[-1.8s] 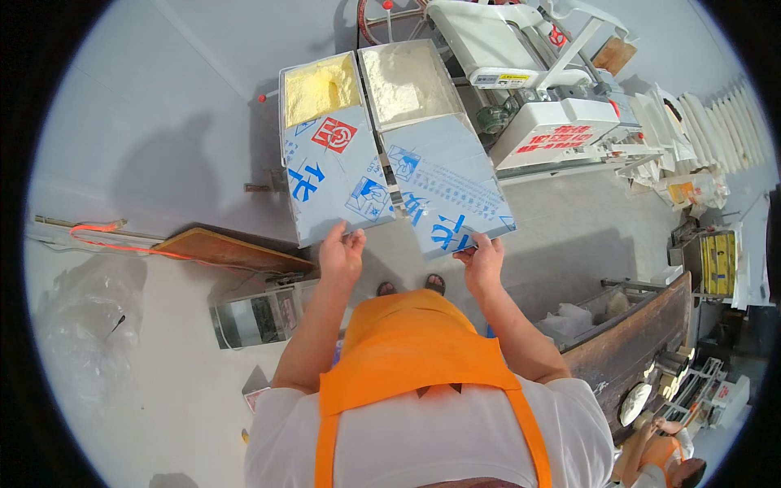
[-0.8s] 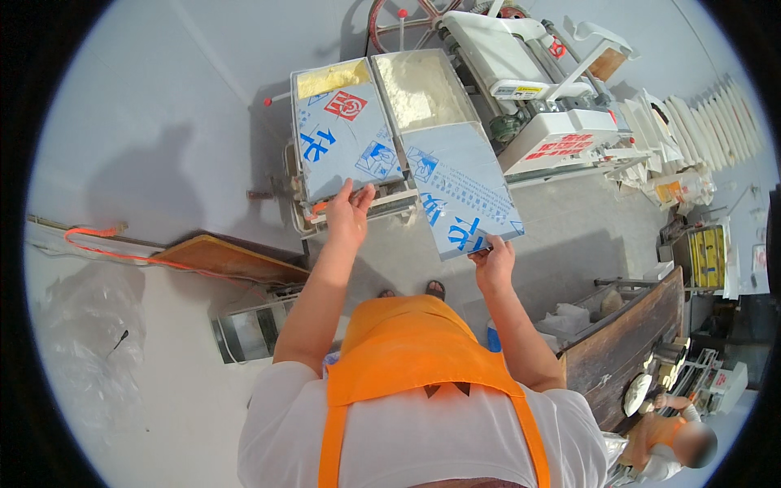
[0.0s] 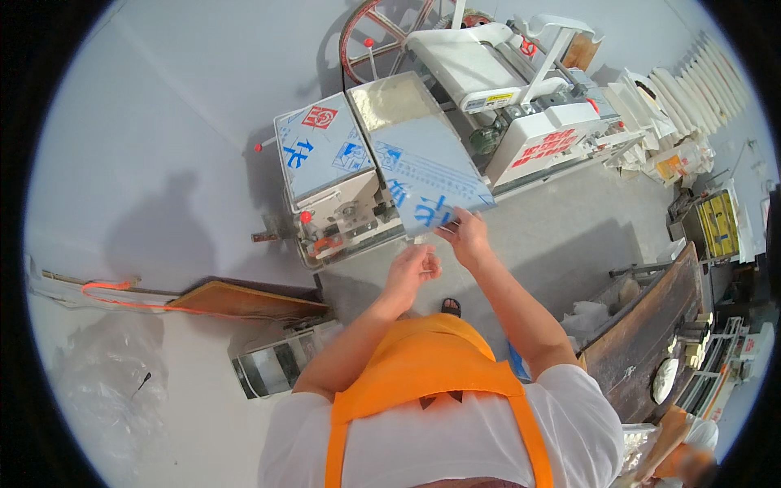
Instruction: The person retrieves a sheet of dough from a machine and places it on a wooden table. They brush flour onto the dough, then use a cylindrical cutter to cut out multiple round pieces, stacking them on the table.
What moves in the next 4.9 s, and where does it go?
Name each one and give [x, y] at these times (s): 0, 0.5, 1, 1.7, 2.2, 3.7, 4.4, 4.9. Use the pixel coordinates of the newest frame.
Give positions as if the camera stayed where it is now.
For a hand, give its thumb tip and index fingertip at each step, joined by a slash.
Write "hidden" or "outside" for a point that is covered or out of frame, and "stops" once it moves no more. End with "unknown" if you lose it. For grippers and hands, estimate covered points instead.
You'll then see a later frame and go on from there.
large metal lid with blue lettering: [428, 171] [394, 118] [362, 140] hidden hidden hidden hidden hidden
long folded dough sheet on a board: hidden hidden hidden hidden hidden [578, 185] [556, 168] [571, 180]
left hand: [425, 247]/[431, 248] [396, 156]/[405, 160] [484, 240]/[478, 243] [591, 173]/[589, 176] [564, 215]/[561, 217] [582, 199]/[582, 196] stops
right hand: [458, 203]/[452, 205] [499, 251]/[491, 252] [596, 247]/[589, 251] [644, 268]/[642, 275] [640, 187]/[639, 194] [613, 173]/[612, 182] [586, 147]/[586, 152] [591, 157]/[588, 158]

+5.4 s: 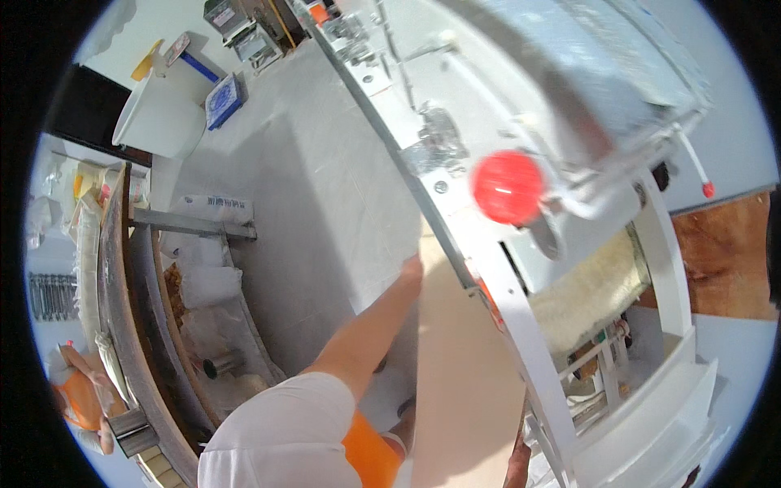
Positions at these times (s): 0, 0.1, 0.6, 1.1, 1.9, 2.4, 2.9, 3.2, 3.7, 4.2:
long folded dough sheet on a board: [464, 366] [453, 369] [395, 428] [292, 401] [154, 384] [164, 356] [167, 353] [168, 351] [170, 349] [161, 345]
small stringy dough scraps: hidden hidden hidden [105, 268] [105, 268] [105, 268] [102, 276] [119, 378] stops
left hand: [435, 250]/[443, 254] [415, 280]/[426, 284] [294, 377]/[323, 372] [153, 351]/[169, 328] [212, 485]/[203, 461] unknown
right hand: [516, 434]/[512, 435] [511, 455]/[507, 456] outside [592, 468]/[604, 457] [107, 234]/[125, 202] [125, 290]/[133, 265] [118, 292]/[120, 268] [103, 227]/[105, 217] [149, 160]/[152, 175] [135, 168]/[156, 173]

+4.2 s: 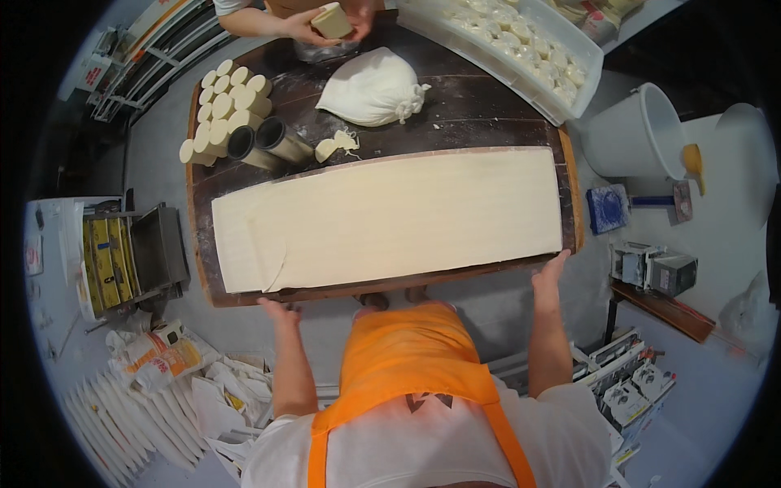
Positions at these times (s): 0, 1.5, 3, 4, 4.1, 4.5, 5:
left hand: [262, 295]/[277, 298] [229, 275]/[214, 275] [376, 249]/[387, 235] [366, 253]/[368, 253] [347, 256]/[350, 252] [279, 277]/[280, 273] [251, 242]/[228, 234]
right hand: [569, 249]/[552, 249] [558, 206]/[557, 203] unknown

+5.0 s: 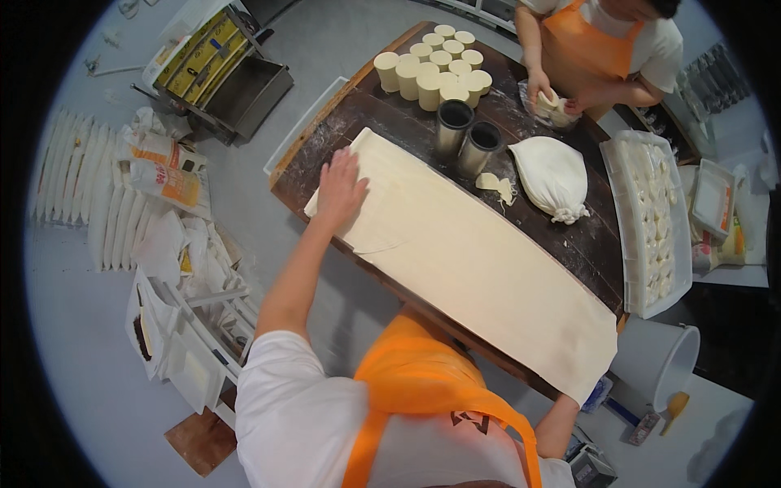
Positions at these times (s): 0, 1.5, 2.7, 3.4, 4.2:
long folded dough sheet on a board: hidden hidden [488, 274] [459, 256] [451, 244]
left hand: [365, 182]/[354, 156] [478, 309]/[494, 281] [531, 311]/[533, 277] [455, 266]/[452, 254] [426, 247]/[423, 202]

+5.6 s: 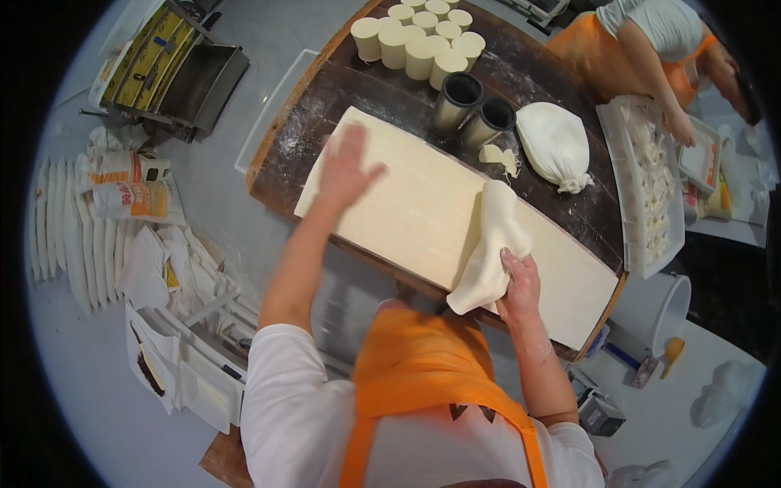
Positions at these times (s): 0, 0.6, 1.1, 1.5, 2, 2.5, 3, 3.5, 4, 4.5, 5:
long folded dough sheet on a board: [458, 224] [457, 229] [475, 241] [478, 250] [483, 248] [485, 245] [490, 251] [497, 254] [483, 247] [456, 229] [445, 222]
left hand: [379, 169]/[360, 130] [398, 164]/[374, 129] [431, 203]/[439, 193] [406, 183]/[414, 174] [341, 141]/[346, 130] [342, 141]/[345, 131] [352, 138]/[350, 127] [381, 138]/[375, 124] [351, 140]/[348, 126] [332, 157]/[336, 143] [312, 156]/[305, 132]
right hand: [503, 251]/[498, 232] [532, 264]/[527, 243] [461, 259]/[482, 224] [482, 301]/[506, 270] [418, 277]/[441, 238] [493, 283]/[520, 259] [583, 269]/[606, 266] [564, 306]/[589, 300] [593, 277]/[611, 284] [463, 249]/[494, 234] [428, 245]/[459, 226]

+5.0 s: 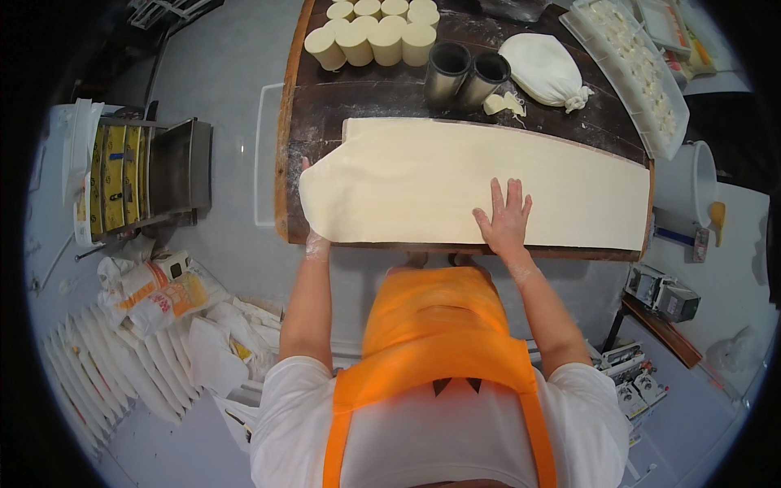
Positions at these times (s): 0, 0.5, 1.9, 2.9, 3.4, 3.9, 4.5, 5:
long folded dough sheet on a board: [478, 183] [495, 184] [496, 182] [529, 180] stops
left hand: [331, 181]/[312, 162] [342, 184]/[356, 177] [361, 208]/[365, 186] [378, 144]/[373, 129] [375, 142]/[380, 139] [566, 197]/[572, 159] [540, 224]/[549, 211] [474, 276]/[479, 268]
right hand: [476, 212]/[495, 182] [435, 204]/[446, 181] [379, 189]/[380, 179] [357, 148]/[355, 127] [381, 171]/[377, 159] [506, 169]/[503, 159] [574, 273]/[576, 273] [382, 361]/[377, 361]

